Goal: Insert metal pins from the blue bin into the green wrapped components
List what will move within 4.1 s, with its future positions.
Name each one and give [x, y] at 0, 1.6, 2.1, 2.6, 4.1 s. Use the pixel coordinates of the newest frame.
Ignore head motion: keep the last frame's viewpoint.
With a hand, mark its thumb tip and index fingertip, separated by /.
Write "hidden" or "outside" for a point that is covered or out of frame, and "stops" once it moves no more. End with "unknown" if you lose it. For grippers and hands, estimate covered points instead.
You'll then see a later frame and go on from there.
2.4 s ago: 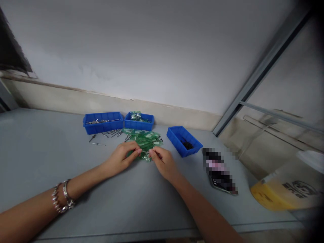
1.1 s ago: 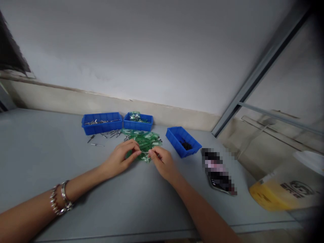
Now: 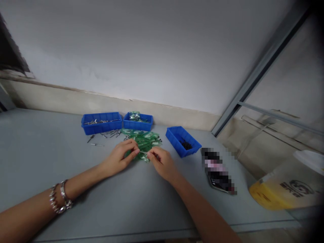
thin metal pin: [144, 153] [93, 122] [94, 122] hidden hidden
left hand: [140, 151]/[137, 157] [96, 120]/[91, 120] [97, 122]/[92, 120] [102, 125]/[100, 122] [117, 137]/[118, 136]
right hand: [148, 153]/[151, 160] [228, 157]/[226, 160] [223, 151]/[220, 151] [212, 143]/[209, 142] [243, 166]/[237, 167]

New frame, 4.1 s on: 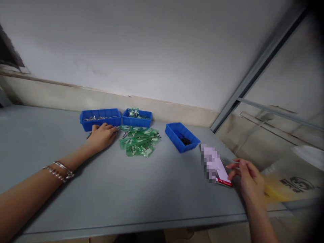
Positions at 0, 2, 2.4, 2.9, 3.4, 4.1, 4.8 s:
thin metal pin: hidden hidden hidden hidden hidden [121, 129] [145, 148]
left hand: [116, 133]/[117, 132] [113, 131]/[115, 129] [116, 131]/[118, 129] [117, 131]/[118, 130] [117, 132]/[119, 130] [124, 133]/[124, 131] [142, 148]/[143, 150]
right hand: [240, 160]/[234, 162] [238, 161]/[233, 158] [236, 161]/[232, 158] [233, 162]/[229, 159] [234, 163]/[232, 158] [232, 161]/[230, 155] [148, 147]/[149, 157]

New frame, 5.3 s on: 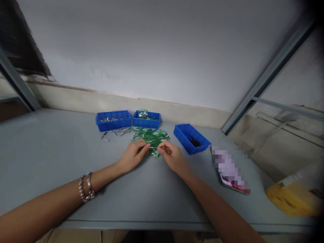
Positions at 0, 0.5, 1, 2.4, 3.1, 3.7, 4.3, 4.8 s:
thin metal pin: [154, 148] [155, 148] [155, 147] [156, 148] [154, 148] [153, 150] [106, 112] hidden
left hand: [152, 144]/[147, 155] [152, 146]/[150, 153] [151, 147]/[151, 152] [152, 147]/[150, 153] [151, 146]/[149, 153] [151, 147]/[150, 150] [107, 115]/[104, 116] [112, 121]/[108, 120]
right hand: [158, 148]/[159, 152] [159, 148]/[160, 153] [158, 147]/[158, 154] [159, 146]/[161, 154] [159, 147]/[161, 154] [157, 152]/[159, 155] [232, 137]/[233, 137] [228, 146]/[229, 145]

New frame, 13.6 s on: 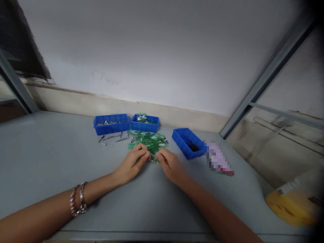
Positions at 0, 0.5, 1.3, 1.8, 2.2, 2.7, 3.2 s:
left hand: [150, 153]/[150, 162] [151, 152]/[150, 160] [149, 151]/[148, 159] [149, 151]/[148, 157] [148, 150]/[145, 157] [149, 151]/[146, 158] [150, 154]/[147, 163]
right hand: [158, 153]/[160, 163] [157, 154]/[159, 161] [156, 155]/[157, 159] [157, 154]/[157, 159] [155, 156]/[155, 160] [154, 160]/[155, 164] [156, 158]/[156, 161]

